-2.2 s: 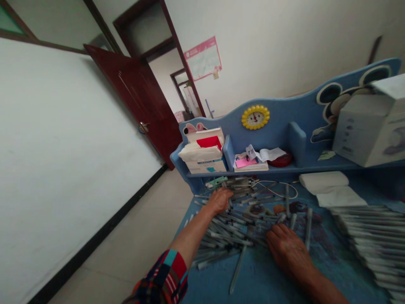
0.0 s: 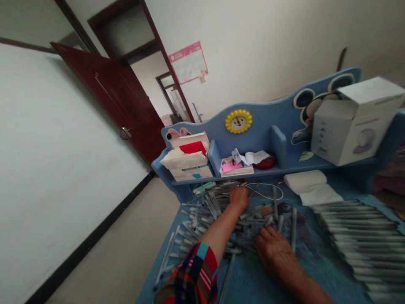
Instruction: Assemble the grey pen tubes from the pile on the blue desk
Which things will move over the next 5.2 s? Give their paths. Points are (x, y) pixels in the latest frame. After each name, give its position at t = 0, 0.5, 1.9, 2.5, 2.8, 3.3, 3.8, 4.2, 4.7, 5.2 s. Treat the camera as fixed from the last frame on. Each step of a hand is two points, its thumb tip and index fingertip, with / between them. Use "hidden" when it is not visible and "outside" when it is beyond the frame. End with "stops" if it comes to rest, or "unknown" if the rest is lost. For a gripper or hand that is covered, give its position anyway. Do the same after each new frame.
left hand: (245, 198)/(247, 195) (242, 189)/(243, 185) (249, 193)/(248, 191) (267, 209)/(261, 204) (255, 209)/(254, 205) (230, 191)/(232, 191) (244, 188)/(244, 184) (245, 188)/(246, 189) (248, 188)/(247, 188) (255, 212)/(249, 204)
right hand: (261, 243)/(259, 249) (260, 241)/(258, 246) (262, 246)/(260, 252) (264, 247)/(262, 252) (264, 249)/(263, 256) (260, 242)/(259, 249) (259, 241)/(259, 247) (260, 240)/(259, 247) (260, 241)/(259, 248) (261, 243)/(259, 250)

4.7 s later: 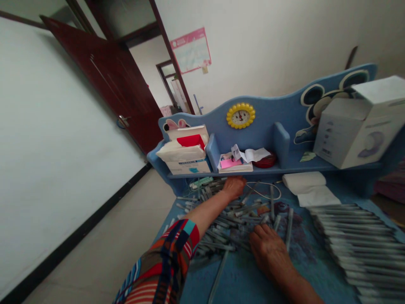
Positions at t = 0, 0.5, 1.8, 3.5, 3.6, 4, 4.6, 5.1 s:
translucent grey pen tube: hidden hidden hidden (182, 212) (184, 213) (204, 215) (212, 221) (215, 227)
thin pen ink refill: hidden hidden hidden hidden hidden (218, 193) (207, 195) (214, 208)
left hand: (245, 186)/(244, 186) (251, 210)/(245, 202) (229, 198)/(229, 198) (180, 211)/(186, 210) (183, 211)/(189, 212) (206, 224)/(209, 228) (214, 231)/(213, 239) (217, 233)/(219, 238)
right hand: (254, 240)/(253, 246) (255, 242)/(253, 249) (254, 241)/(253, 249) (225, 200)/(225, 193) (224, 200)/(225, 193) (217, 200)/(220, 201) (205, 202)/(209, 202) (213, 216)/(216, 215)

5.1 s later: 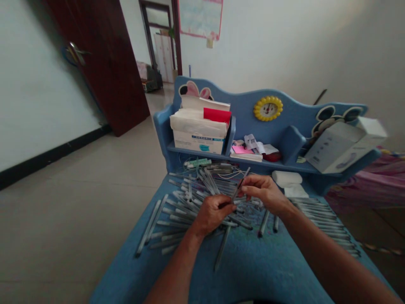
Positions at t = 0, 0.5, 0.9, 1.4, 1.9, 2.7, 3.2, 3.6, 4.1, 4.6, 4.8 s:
translucent grey pen tube: (231, 202) (232, 195) (228, 190) (216, 186) (206, 182) (192, 178) (193, 179) (191, 178) (204, 185) (231, 198) (235, 202)
small black pen tip: hidden hidden hidden hidden hidden hidden hidden hidden (224, 185) (244, 190) (249, 191)
left hand: (235, 207)/(233, 212) (235, 205)/(232, 209) (231, 199)/(227, 205) (220, 193)/(221, 194) (212, 189)/(211, 192) (198, 184)/(197, 191) (200, 185)/(198, 191) (196, 184)/(195, 192) (208, 190)/(207, 195) (232, 207)/(231, 211) (234, 210)/(233, 215)
right hand: (242, 189)/(241, 190) (269, 198)/(267, 200) (266, 200)/(262, 202) (240, 198)/(239, 196) (226, 198)/(228, 194) (233, 180)/(234, 180) (222, 186)/(224, 188) (221, 186)/(220, 186) (224, 187)/(222, 188) (247, 194)/(246, 193) (252, 194)/(249, 196)

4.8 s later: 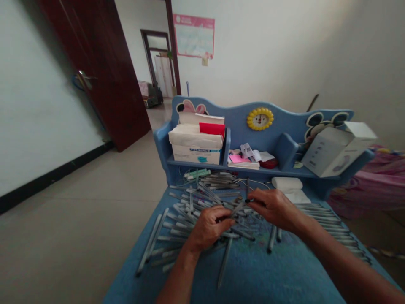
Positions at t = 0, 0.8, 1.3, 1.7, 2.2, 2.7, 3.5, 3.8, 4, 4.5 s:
translucent grey pen tube: (235, 212) (240, 221) (242, 224) (246, 234) (249, 236) (254, 242) (257, 247) (258, 247) (259, 248) (262, 249)
small black pen tip: (248, 200) (252, 213) (253, 217) hidden hidden hidden hidden hidden hidden hidden
left hand: (234, 221)/(234, 226) (239, 230)/(236, 240) (241, 235)/(241, 243) (242, 245)/(247, 247) (244, 249)/(249, 248) (248, 255)/(251, 254) (253, 259)/(255, 257) (254, 260)/(255, 258) (255, 262)/(257, 260) (256, 262)/(257, 261)
right hand: (250, 203)/(248, 205) (256, 216)/(259, 220) (257, 222)/(258, 226) (257, 226)/(266, 239) (259, 231)/(270, 245) (263, 238)/(274, 256) (270, 243)/(278, 258) (270, 243)/(279, 259) (271, 244)/(279, 260) (273, 249)/(278, 258)

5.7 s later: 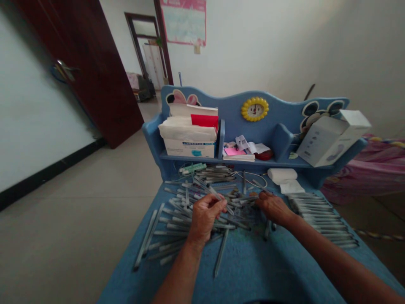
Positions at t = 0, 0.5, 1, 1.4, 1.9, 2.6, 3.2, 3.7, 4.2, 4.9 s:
translucent grey pen tube: (220, 202) (222, 202) (229, 208) (231, 214) (236, 216) (232, 209) (247, 232) (252, 240) (268, 231) (315, 199)
left hand: (226, 202)/(225, 201) (227, 202)/(225, 201) (233, 206)/(231, 206) (235, 215)/(234, 215) (241, 213)/(238, 216) (240, 210)/(236, 213) (253, 223)/(245, 231) (254, 224)/(248, 237) (254, 222)/(250, 239) (254, 221)/(249, 232)
right hand: (262, 204)/(259, 207) (253, 218)/(252, 212) (247, 226)/(251, 226) (248, 232)/(251, 234) (252, 233)/(252, 234) (246, 228)/(247, 230) (252, 245)/(241, 243) (257, 251)/(244, 243) (272, 238)/(260, 230) (328, 207)/(320, 208)

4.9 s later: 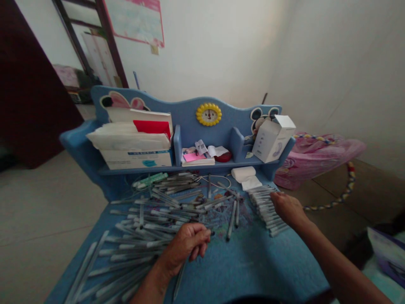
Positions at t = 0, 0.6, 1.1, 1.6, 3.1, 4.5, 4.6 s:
left hand: (212, 231)/(209, 245) (162, 212)/(163, 220) (173, 227)/(176, 218) (170, 234)/(171, 233) (152, 238)/(155, 239) (163, 237)/(166, 231) (164, 234)/(167, 228)

